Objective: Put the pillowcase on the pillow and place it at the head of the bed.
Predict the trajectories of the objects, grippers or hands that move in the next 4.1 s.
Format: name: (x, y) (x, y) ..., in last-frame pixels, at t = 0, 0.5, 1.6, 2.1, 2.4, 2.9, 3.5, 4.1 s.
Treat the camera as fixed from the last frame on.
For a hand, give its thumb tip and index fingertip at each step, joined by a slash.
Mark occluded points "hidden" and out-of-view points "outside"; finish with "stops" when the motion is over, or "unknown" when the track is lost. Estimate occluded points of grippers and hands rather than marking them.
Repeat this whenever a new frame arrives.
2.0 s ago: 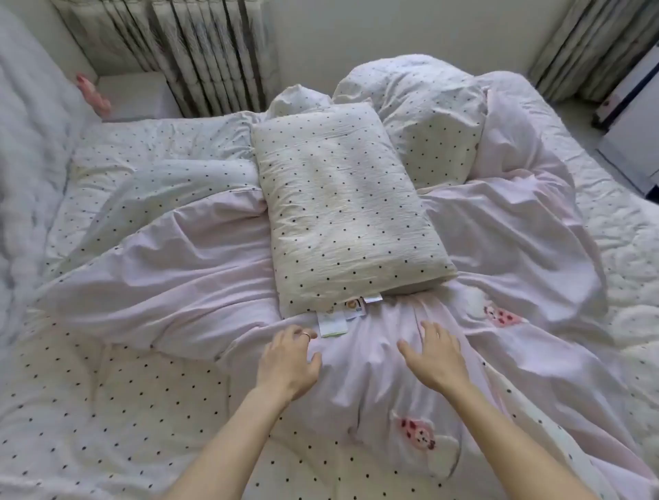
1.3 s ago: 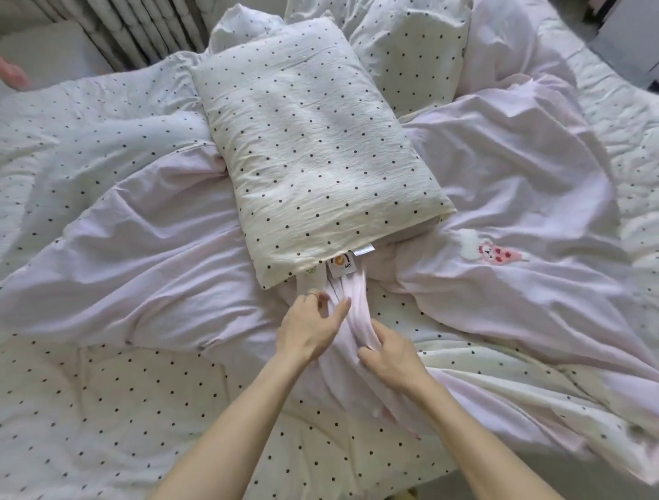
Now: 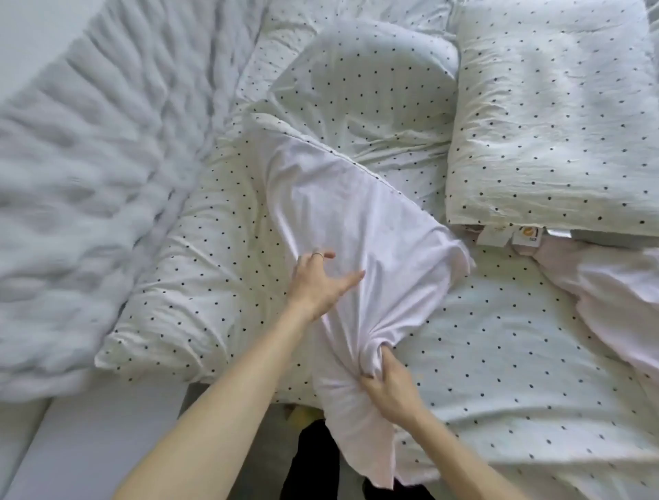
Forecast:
white polka-dot duvet with pink underside: (402, 247) (386, 245) (239, 217) (142, 256) (178, 248) (188, 234) (280, 160) (357, 104)
left hand: (364, 271)/(332, 254) (281, 310)/(289, 306) (155, 338)/(153, 333) (38, 334)/(32, 309) (103, 309)/(93, 288) (127, 310)/(120, 286) (179, 192)/(187, 184) (277, 79)/(268, 72)
right hand: (364, 377)/(366, 356) (339, 289)/(351, 293) (165, 206)/(229, 202) (137, 208)/(133, 191) (143, 258)/(156, 222) (155, 316)/(167, 267) (225, 202)/(236, 186) (324, 89)/(340, 54)

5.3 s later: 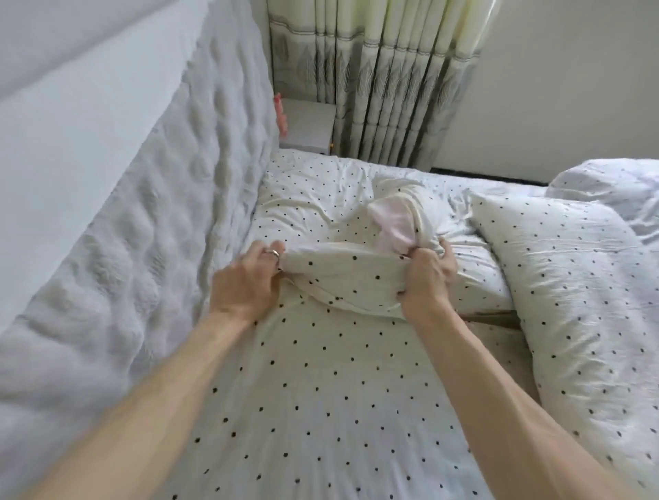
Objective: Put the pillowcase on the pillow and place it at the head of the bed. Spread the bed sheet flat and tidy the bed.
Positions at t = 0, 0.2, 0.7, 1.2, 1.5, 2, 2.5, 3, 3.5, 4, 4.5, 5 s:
white polka-dot duvet with pink underside: (381, 350) (349, 327) (370, 389) outside outside outside outside outside outside outside outside outside
left hand: (278, 268)/(278, 247) (222, 244)/(219, 226) (257, 493)/(264, 445) outside outside outside outside outside outside outside outside outside
right hand: (410, 262)/(422, 226) (313, 233)/(337, 180) outside/(319, 466) outside outside outside outside outside outside outside outside outside

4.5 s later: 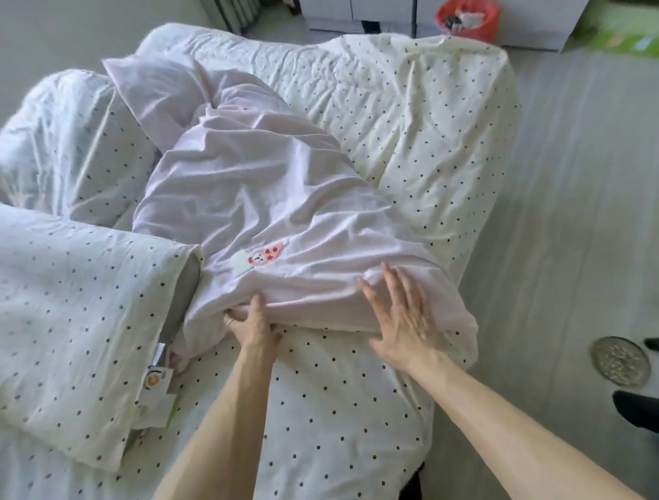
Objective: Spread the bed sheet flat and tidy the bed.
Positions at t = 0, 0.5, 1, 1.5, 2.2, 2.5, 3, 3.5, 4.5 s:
white polka-dot duvet with pink underside: (257, 278) (269, 180) (345, 151) (360, 132) (389, 52) (376, 78) (353, 138) (325, 190) (287, 216)
left hand: (261, 292)/(230, 311) (351, 127)/(339, 125) (497, 139)/(517, 120) (400, 128)/(401, 157) (477, 12)/(468, 10) (474, 94)/(469, 73) (453, 210)/(439, 188) (420, 302)/(413, 271) (362, 304)/(358, 274)
right hand: (367, 333)/(366, 272) (463, 201)/(458, 185) (491, 211)/(508, 220) (499, 121)/(503, 131) (542, 21)/(558, 36) (495, 123)/(504, 158) (471, 225)/(476, 242) (458, 288)/(462, 303) (386, 281)/(406, 249)

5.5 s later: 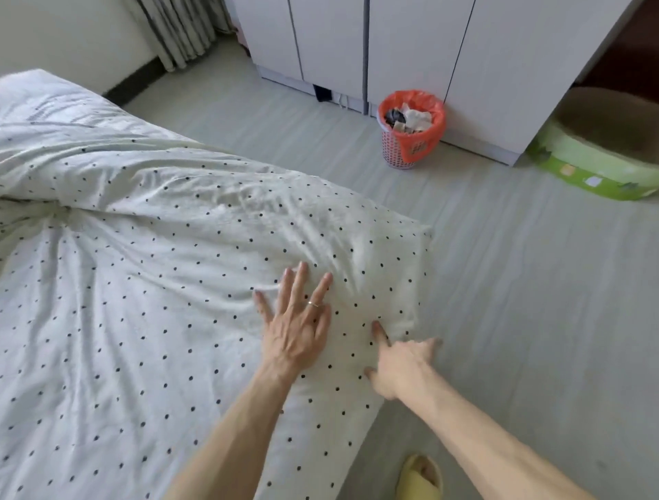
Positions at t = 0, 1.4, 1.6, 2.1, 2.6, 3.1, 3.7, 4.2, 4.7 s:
white polka-dot duvet with pink underside: (175, 320) (129, 224) (129, 207) (200, 227) (216, 231) (130, 238) (43, 201) (72, 183) (75, 206)
left hand: (323, 304)/(324, 272) (270, 206)/(241, 194) (270, 200)/(239, 193) (370, 208)/(338, 205) (368, 212)/(338, 209) (248, 192)/(220, 192) (172, 182)/(141, 193) (187, 152)/(166, 150) (191, 178)/(175, 188)
right hand: (367, 362)/(384, 327) (295, 176)/(309, 191) (303, 170)/(312, 174) (390, 188)/(395, 188) (411, 196)/(415, 195) (275, 155)/(265, 144) (133, 108)/(156, 113) (207, 133)/(200, 120) (228, 162)/(203, 160)

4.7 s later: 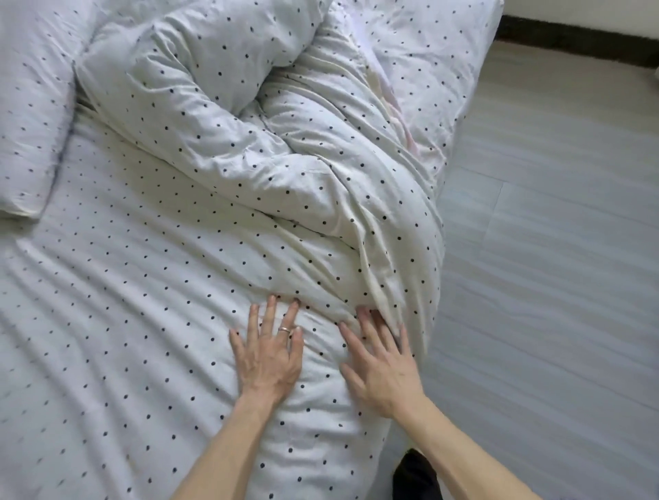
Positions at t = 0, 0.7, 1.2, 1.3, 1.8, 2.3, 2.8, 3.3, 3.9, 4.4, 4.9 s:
white polka-dot duvet with pink underside: (206, 237) (216, 149) (217, 109) (218, 101) (368, 6) (350, 57) (368, 50) (304, 117) (229, 142) (284, 40) (299, 5)
left hand: (298, 327)/(294, 300) (311, 153)/(296, 139) (312, 131)/(295, 126) (313, 129)/(298, 125) (471, 11)/outside (434, 110)/(420, 94) (453, 111)/(436, 98) (337, 191)/(322, 173) (331, 209)/(319, 200) (380, 24)/(358, 14) (402, 7)/(374, 7)
right hand: (345, 360)/(347, 318) (375, 152)/(393, 139) (326, 81)/(352, 98) (327, 67)/(355, 80) outside (494, 78)/(498, 111) (554, 78)/(560, 87) (401, 214)/(405, 190) (387, 207)/(383, 203) outside outside

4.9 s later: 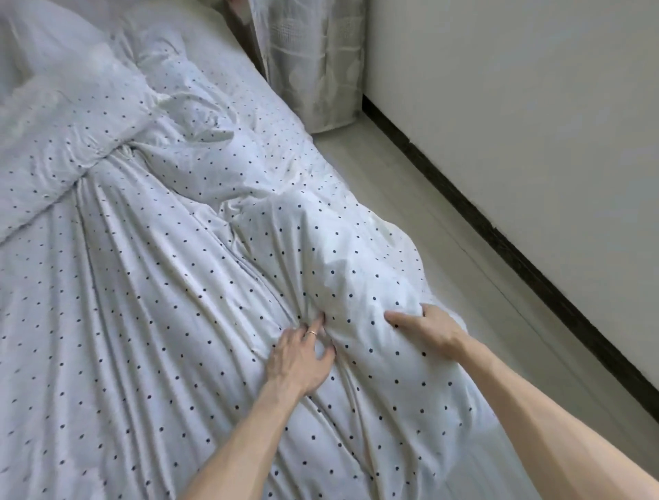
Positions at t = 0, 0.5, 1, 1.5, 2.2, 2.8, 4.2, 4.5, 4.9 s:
white polka-dot duvet with pink underside: (206, 299) (213, 303) (337, 302) (298, 313) (305, 372) (436, 443) (235, 362) (196, 333) (201, 292)
left hand: (331, 343)/(318, 310) (342, 348)/(320, 319) (407, 312)/(371, 293) (429, 360)/(403, 333) (463, 453)/(431, 458) (571, 468)/(550, 454) (327, 372)/(294, 356) (311, 361)/(297, 360) (302, 318)/(294, 311)
right hand: (387, 315)/(398, 320) (400, 349)/(419, 347) (543, 272)/(544, 282) (466, 372)/(449, 331) (524, 394)/(523, 393) (604, 404)/(586, 413) (363, 361)/(336, 327) (385, 290)/(397, 267) (361, 257)/(351, 251)

